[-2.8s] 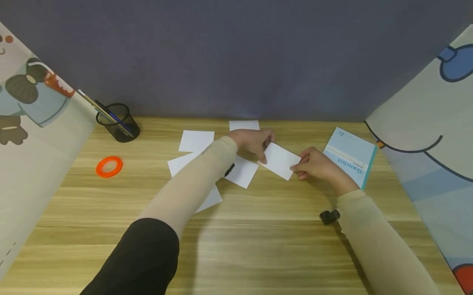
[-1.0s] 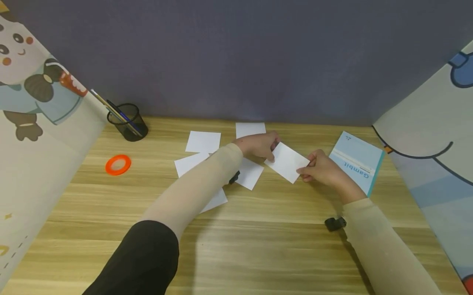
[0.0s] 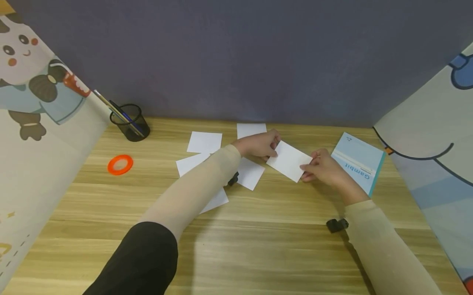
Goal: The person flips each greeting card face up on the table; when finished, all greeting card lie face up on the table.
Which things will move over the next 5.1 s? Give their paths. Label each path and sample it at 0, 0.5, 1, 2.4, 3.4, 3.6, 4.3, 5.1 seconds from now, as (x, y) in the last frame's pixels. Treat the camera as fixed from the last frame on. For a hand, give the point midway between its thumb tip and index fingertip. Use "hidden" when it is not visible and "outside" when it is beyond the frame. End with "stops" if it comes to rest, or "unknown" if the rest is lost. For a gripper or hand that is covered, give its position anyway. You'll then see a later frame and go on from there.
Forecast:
white greeting card with blossom print: (289, 161) (292, 159) (295, 155) (294, 144) (302, 150) (304, 151) (302, 158) (299, 157)
left hand: (282, 147) (283, 145) (286, 143) (286, 138) (293, 146) (294, 149) (288, 153) (285, 149)
right hand: (310, 162) (312, 159) (314, 154) (318, 148) (316, 153) (315, 153) (315, 156) (316, 158)

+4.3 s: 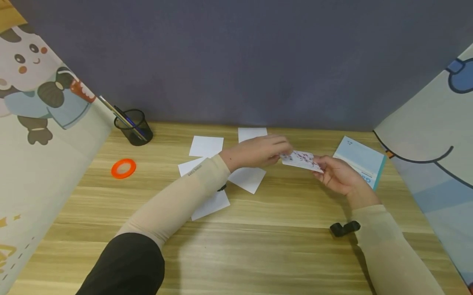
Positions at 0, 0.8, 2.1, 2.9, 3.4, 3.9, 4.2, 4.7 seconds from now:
white greeting card with blossom print: (302, 161) (299, 160) (295, 155) (292, 159) (290, 162) stops
left hand: (287, 156) (285, 152) (282, 143) (280, 151) (278, 155) (279, 153) (279, 155) (278, 161)
right hand: (314, 159) (315, 161) (316, 159) (313, 161) (310, 162) (308, 160) stops

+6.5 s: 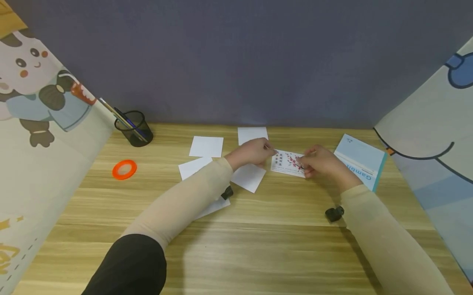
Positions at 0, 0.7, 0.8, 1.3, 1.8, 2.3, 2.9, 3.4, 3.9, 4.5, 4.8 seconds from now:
left hand: (276, 149) (259, 138) (257, 137) (247, 131) (243, 133) (242, 133) (242, 134) (242, 134) (239, 136) (239, 134) (241, 133)
right hand: (304, 158) (288, 144) (286, 143) (273, 137) (274, 133) (272, 136) (270, 137) stops

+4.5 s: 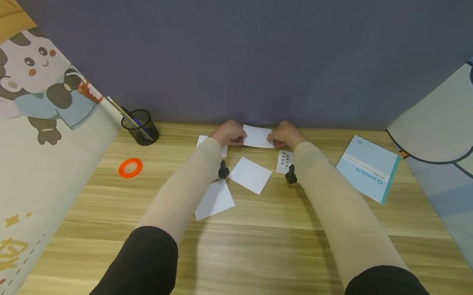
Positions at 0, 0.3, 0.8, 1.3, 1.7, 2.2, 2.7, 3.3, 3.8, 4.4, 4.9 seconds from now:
white greeting card with blossom print: (258, 137) (258, 136) (257, 136) (260, 134) (262, 133) (265, 130) (266, 128) (267, 123) (271, 120) (276, 123) (277, 124)
left hand: (245, 135) (248, 133) (246, 132) (248, 130) (249, 128) (251, 126) (253, 124) (254, 120) (258, 117) (262, 121) (262, 123)
right hand: (276, 138) (274, 139) (274, 138) (275, 135) (278, 133) (281, 130) (283, 130) (284, 128) (288, 127) (289, 124) (290, 123)

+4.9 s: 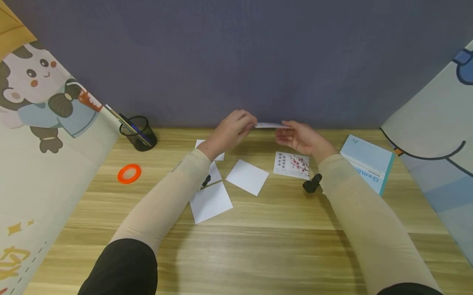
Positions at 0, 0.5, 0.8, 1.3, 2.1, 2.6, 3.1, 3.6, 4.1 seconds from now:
white greeting card with blossom print: (271, 125) (268, 129) (266, 131) (263, 133) (263, 131) (261, 131) (260, 133) (258, 137) (257, 138)
left hand: (256, 125) (253, 129) (252, 131) (249, 133) (245, 122) (246, 121) (246, 128) (247, 134) (246, 135)
right hand: (284, 124) (283, 127) (282, 128) (282, 129) (282, 129) (281, 129) (279, 130) (276, 132) (275, 133)

